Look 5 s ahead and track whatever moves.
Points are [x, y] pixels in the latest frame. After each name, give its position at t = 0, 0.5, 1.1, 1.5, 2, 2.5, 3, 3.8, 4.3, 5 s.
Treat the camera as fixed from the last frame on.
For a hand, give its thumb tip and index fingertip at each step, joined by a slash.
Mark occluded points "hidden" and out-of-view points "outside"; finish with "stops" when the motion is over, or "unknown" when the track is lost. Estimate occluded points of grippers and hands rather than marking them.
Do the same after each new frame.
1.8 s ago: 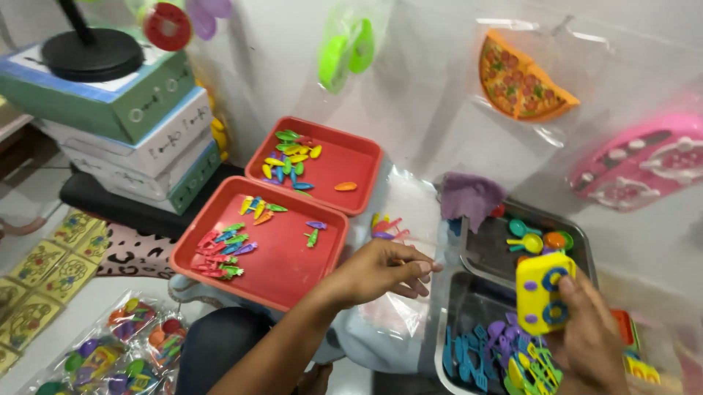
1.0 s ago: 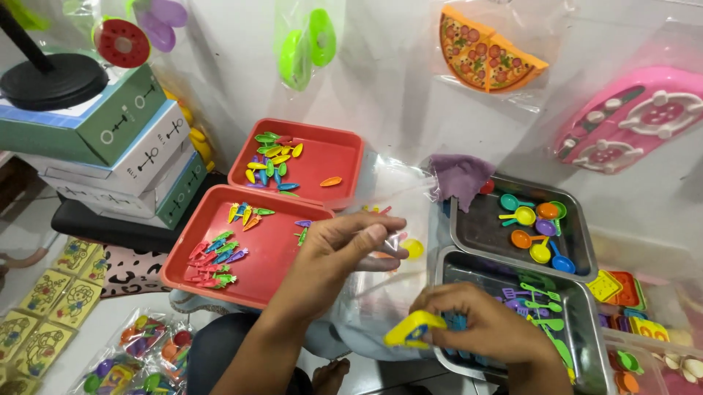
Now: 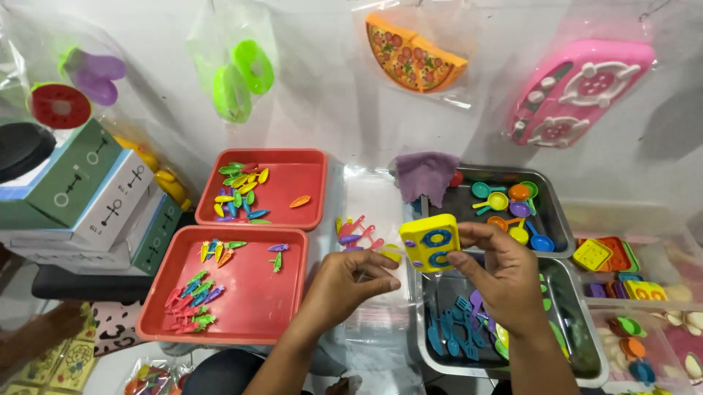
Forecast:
yellow toy stove: [431, 242] [419, 250] [419, 260] [417, 262] [407, 267] [401, 283] [407, 285] [407, 266] [403, 291] [396, 281]
clear plastic bag: [384, 294] [397, 295] [395, 294] [397, 293] [399, 293] [404, 286] [407, 284] [413, 239] [412, 249] [411, 227]
left hand: [396, 285]/[392, 277] [405, 290]/[403, 275] [404, 287]/[405, 281] [400, 284]/[406, 274] [398, 278]/[401, 276] [399, 280]/[406, 277] [402, 280]/[408, 277] [395, 297]/[408, 285] [398, 301]/[410, 281] [386, 280]/[401, 259]
right hand: [450, 262]/[454, 231] [438, 264]/[437, 236] [436, 271]/[430, 240] [431, 267]/[433, 251] [412, 290]/[412, 259] [416, 288]/[414, 272] [406, 299]/[401, 277] [438, 274]/[436, 243] [437, 270]/[436, 235] [431, 274]/[431, 260]

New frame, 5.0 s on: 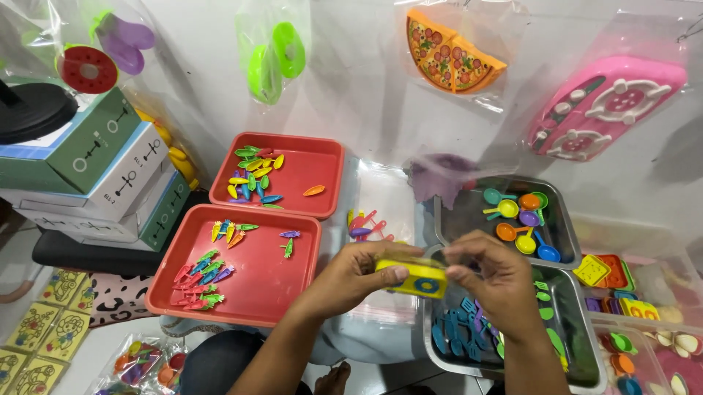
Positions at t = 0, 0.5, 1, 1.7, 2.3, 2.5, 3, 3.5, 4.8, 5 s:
yellow toy stove: [412, 278] [397, 276] [383, 305] [364, 305] [349, 303] [351, 307] [348, 313] hidden [348, 315] [348, 324]
clear plastic bag: [431, 225] [416, 219] [385, 241] [367, 252] [354, 253] [354, 253] [352, 255] [372, 245] [367, 278] [368, 279]
bunch of red toy utensils: [373, 226] [373, 226] hidden hidden hidden hidden [422, 181] [392, 217] [346, 270] [353, 264]
left hand: [403, 276]/[418, 256] [389, 256]/[403, 245] [377, 237]/[386, 216] [366, 228]/[376, 216] [360, 234]/[368, 223] [354, 233]/[365, 223] [348, 227]/[360, 208] [371, 249]/[384, 239] [379, 263]/[396, 255] [383, 264]/[400, 256]
right hand: [448, 272]/[448, 259] [417, 299]/[417, 249] [397, 311]/[398, 253] [391, 259]/[390, 248] [392, 227]/[397, 220] [398, 226]/[400, 223] [446, 180]/[445, 171] [443, 218]/[449, 201] [392, 255]/[392, 244] [402, 231]/[406, 229]

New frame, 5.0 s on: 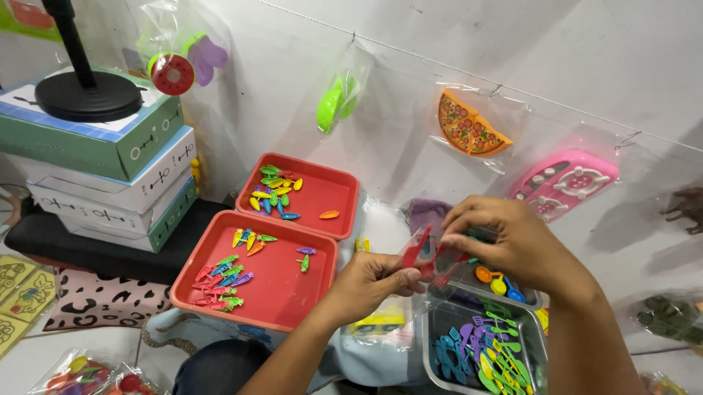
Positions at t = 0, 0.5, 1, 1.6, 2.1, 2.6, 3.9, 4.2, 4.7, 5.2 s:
yellow toy stove: [377, 321] [385, 325] [384, 325] [378, 329] [376, 323] [372, 325] [396, 312] [420, 305] [416, 331] [421, 325]
clear plastic bag: [404, 283] [414, 281] [413, 283] [407, 286] [406, 280] [399, 290] [430, 269] [444, 270] [454, 276] [455, 268]
bunch of red toy utensils: [425, 259] [456, 239] [443, 248] [440, 258] [434, 241] [411, 274] [432, 266] [444, 272] [443, 290] [435, 294]
left hand: [416, 274]/[425, 270] [412, 271]/[429, 265] [414, 276]/[432, 275] [411, 270]/[426, 277] [413, 273]/[428, 267] [410, 269]/[419, 279] [415, 304]/[420, 297] [417, 310]/[417, 304] [424, 320]/[433, 316] [421, 327]/[415, 326]
right hand: [447, 246]/[447, 246] [476, 231]/[474, 228] [460, 240]/[461, 241] [459, 246]/[456, 248] [454, 237]/[453, 234] [428, 267]/[422, 263] [451, 272]/[454, 265] [460, 278]/[464, 268] [460, 281]/[457, 273] [450, 290]/[442, 268]

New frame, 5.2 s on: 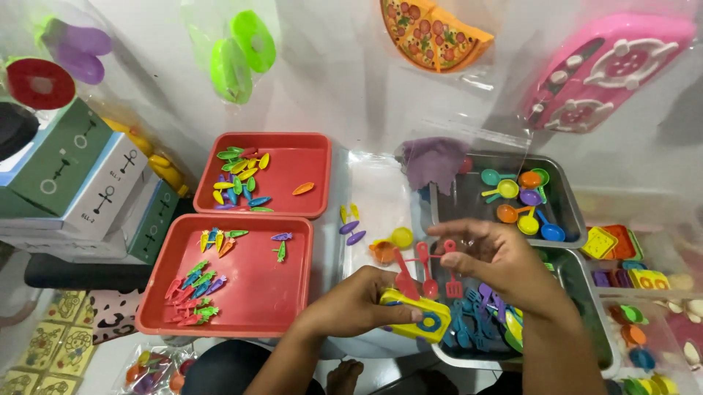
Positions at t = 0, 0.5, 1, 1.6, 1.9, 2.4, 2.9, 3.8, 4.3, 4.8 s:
yellow toy stove: [416, 315] [408, 294] [412, 302] [413, 298] [413, 300] [420, 305] [419, 298] [411, 296] [418, 297] [417, 296]
clear plastic bag: [450, 233] [437, 232] [448, 245] [444, 233] [444, 246] [450, 255] [445, 254] [440, 253] stops
bunch of red toy utensils: [428, 272] [421, 255] [427, 262] [422, 254] [425, 258] [432, 263] [434, 260] [427, 265] stops
left hand: [414, 319]/[410, 315] [406, 281]/[394, 301] [410, 290]/[405, 303] [409, 307]/[407, 297] [409, 312]/[411, 298] [416, 318]/[415, 307] [416, 313]/[414, 297] [408, 309]/[415, 292] [413, 311]/[415, 296] [413, 311]/[417, 291]
right hand: [447, 262]/[435, 235] [439, 257]/[436, 236] [447, 254]/[442, 246] [455, 250]/[445, 220] [462, 246]/[459, 228] [443, 255]/[439, 244] [450, 257]/[441, 228] [464, 260]/[455, 231] [441, 264]/[435, 251] [437, 264]/[435, 251]

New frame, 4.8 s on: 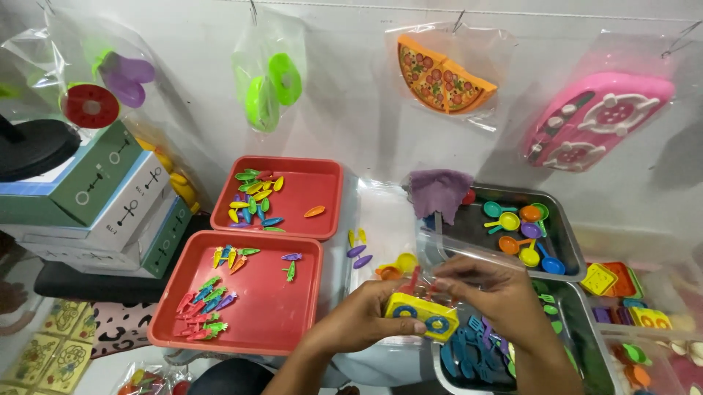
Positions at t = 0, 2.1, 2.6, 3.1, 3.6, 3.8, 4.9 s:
yellow toy stove: [423, 317] [409, 274] [430, 288] [416, 284] [416, 286] [414, 283] [364, 315]
clear plastic bag: [445, 281] [405, 247] [437, 263] [435, 256] [439, 253] [437, 252] [357, 255]
bunch of red toy utensils: [431, 287] [405, 246] [429, 268] [428, 263] [427, 266] [425, 263] [364, 301]
left hand: [419, 330]/[423, 312] [410, 284]/[409, 261] [422, 313]/[433, 278] [412, 303]/[414, 284] [407, 304]/[412, 282] [406, 303]/[410, 282] [358, 243]/[368, 227]
right hand: [442, 288]/[440, 275] [529, 373]/[561, 355] [451, 267]/[446, 256] [453, 269]/[448, 256] [457, 270]/[449, 262] [459, 269]/[454, 258] [472, 244]/[472, 194]

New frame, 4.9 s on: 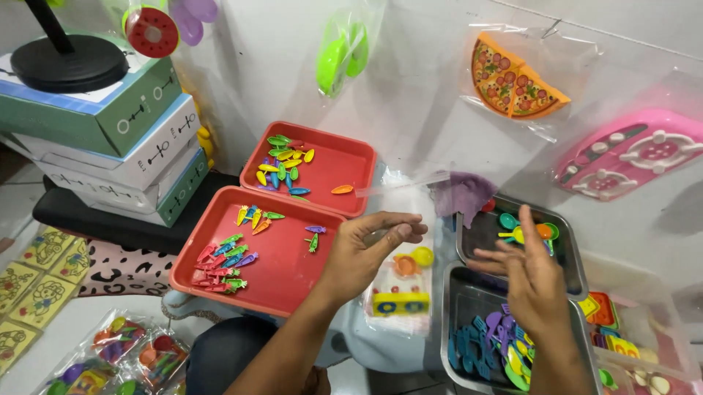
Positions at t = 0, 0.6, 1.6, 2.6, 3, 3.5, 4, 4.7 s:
yellow toy stove: [400, 304] [376, 284] [386, 281] [395, 284] [387, 288] [424, 312] [407, 312] [407, 344]
clear plastic bag: [402, 244] [392, 230] [399, 226] [416, 238] [406, 240] [437, 268] [434, 269] [411, 285]
pair of purple toy vegetables: hidden hidden hidden hidden [459, 219] [456, 251] [454, 262] [476, 255]
left hand: [407, 232]/[418, 219] [402, 230]/[414, 216] [405, 231]/[416, 218] [423, 246]/[433, 237] [412, 232]/[421, 221] [448, 272]/[455, 258] [431, 261]/[447, 251] [420, 252]/[425, 245]
right hand: [506, 257]/[517, 208] [463, 248]/[430, 230] [415, 261]/[417, 244] [390, 252]/[395, 238] [466, 233]/[465, 221] [444, 275]/[462, 259] [473, 273]/[466, 260] [499, 268]/[491, 261]

